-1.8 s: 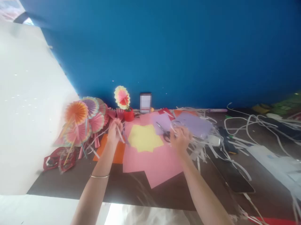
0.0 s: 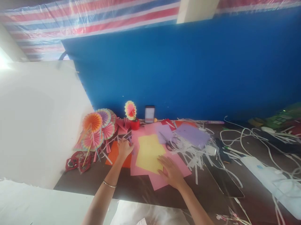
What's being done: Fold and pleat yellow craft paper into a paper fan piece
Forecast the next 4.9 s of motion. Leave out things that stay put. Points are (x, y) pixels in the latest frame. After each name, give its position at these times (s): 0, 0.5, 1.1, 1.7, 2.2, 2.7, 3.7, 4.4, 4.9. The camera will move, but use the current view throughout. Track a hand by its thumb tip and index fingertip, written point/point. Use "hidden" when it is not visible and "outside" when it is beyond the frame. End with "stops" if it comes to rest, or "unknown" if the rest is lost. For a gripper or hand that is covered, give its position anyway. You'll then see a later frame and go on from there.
purple paper strip: hidden (129, 139) (138, 135) (154, 147) (155, 146) (155, 146) (152, 146) (142, 147) (140, 147)
white tape backing strip: hidden hidden hidden hidden hidden hidden hidden (160, 145) (179, 144)
left hand: (133, 143)/(129, 145) (132, 145)/(131, 145) (136, 140)/(136, 139) (150, 150)/(149, 150) (148, 147)/(148, 146) (147, 151)/(148, 155) (151, 154)/(151, 158) (138, 144)/(138, 152) (136, 144)/(136, 150)
right hand: (159, 169)/(156, 159) (161, 167)/(159, 159) (165, 163)/(163, 159) (164, 144)/(165, 147) (167, 144)/(168, 147) (165, 146)/(169, 141) (154, 153)/(151, 153) (171, 145)/(169, 146) (179, 144)/(186, 140)

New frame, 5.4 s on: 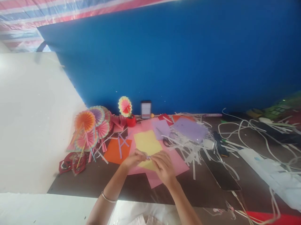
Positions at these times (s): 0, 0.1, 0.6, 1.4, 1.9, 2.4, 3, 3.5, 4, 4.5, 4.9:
purple paper strip: (147, 157) (152, 157) (171, 168) (174, 170) (175, 170) (150, 142) (146, 139) stops
left hand: (145, 155)/(145, 160) (142, 148)/(143, 154) (140, 143)/(137, 144) (142, 145)/(139, 141) (145, 145)/(144, 138) (141, 140)/(142, 140) stops
right hand: (154, 161)/(151, 160) (159, 158)/(157, 156) (171, 152)/(170, 153) (173, 155)/(173, 157) (164, 152)/(165, 153) (142, 139)/(144, 141) (141, 137)/(143, 140) (141, 138)/(143, 141) (141, 138)/(143, 140) (141, 139)/(143, 141) (142, 139)/(144, 139)

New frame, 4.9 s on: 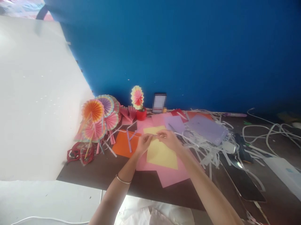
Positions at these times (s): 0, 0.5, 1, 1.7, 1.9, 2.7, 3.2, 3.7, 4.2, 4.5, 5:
right hand: (156, 135)/(157, 135) (157, 135)/(158, 135) (156, 135)/(157, 138) (158, 138)/(159, 137) (160, 138)/(159, 138) (161, 138)/(160, 141) (167, 138)/(166, 139) (167, 138)/(166, 142) (165, 139)/(166, 137) (167, 140)/(167, 142) (175, 138)/(172, 138)

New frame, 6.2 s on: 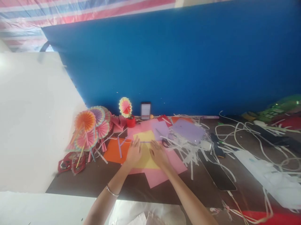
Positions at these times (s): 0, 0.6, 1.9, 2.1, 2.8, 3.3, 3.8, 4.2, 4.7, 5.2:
purple paper strip: (126, 139) (128, 138) (145, 143) (143, 143) (146, 148) stops
left hand: (140, 147)/(141, 139) (131, 138)/(132, 137) (135, 140)/(136, 142) (138, 142)/(139, 143) (139, 145)/(142, 146) (145, 149)/(148, 151) (145, 151)/(146, 155) (144, 151)/(147, 153) (144, 153)/(145, 157) (144, 153)/(145, 157)
right hand: (152, 149)/(149, 142) (154, 149)/(148, 143) (154, 145)/(154, 142) (149, 148)/(148, 143) (154, 149)/(150, 141) (150, 150)/(146, 148) stops

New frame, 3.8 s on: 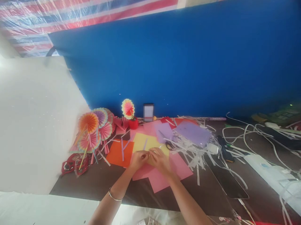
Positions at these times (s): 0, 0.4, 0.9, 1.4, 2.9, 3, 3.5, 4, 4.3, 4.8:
purple paper strip: (149, 153) (149, 153) (149, 153) (149, 153) (143, 149) (142, 148) (137, 143) (129, 141) (134, 144) (166, 167)
white tape backing strip: hidden hidden hidden hidden (154, 147) (155, 147) (157, 143) (171, 141) hidden hidden
left hand: (148, 154)/(149, 158) (147, 154)/(150, 156) (147, 156)/(148, 160) (146, 156)/(148, 160) (145, 151)/(146, 153) (143, 151)/(145, 152) (128, 144)/(129, 143) (125, 143)/(125, 142) (134, 144)/(135, 143) (142, 144)/(143, 143)
right hand: (152, 154)/(147, 152) (153, 153)/(149, 151) (152, 154)/(149, 153) (152, 154)/(148, 153) (157, 149)/(156, 150) (159, 148)/(157, 148) (169, 145)/(168, 147) (182, 144)/(182, 143) (159, 150)/(159, 142) (160, 149)/(158, 148)

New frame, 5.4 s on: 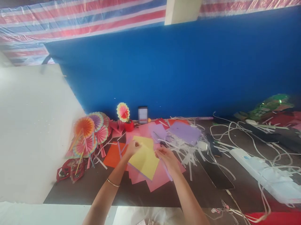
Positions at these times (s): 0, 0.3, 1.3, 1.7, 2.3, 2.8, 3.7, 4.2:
yellow paper square: (144, 161) (142, 159) (135, 149) (135, 149) (135, 150) (136, 150) (134, 151) (134, 152)
purple paper strip: (140, 172) (142, 172) (145, 167) (145, 167) (145, 168) (145, 168) (143, 169) (142, 169)
purple paper strip: (165, 166) (149, 148) (143, 142) stops
left hand: (143, 145)/(139, 146) (138, 144)/(139, 145) (137, 143)/(140, 143) stops
right hand: (156, 150)/(156, 153) (145, 147)/(147, 149) unknown

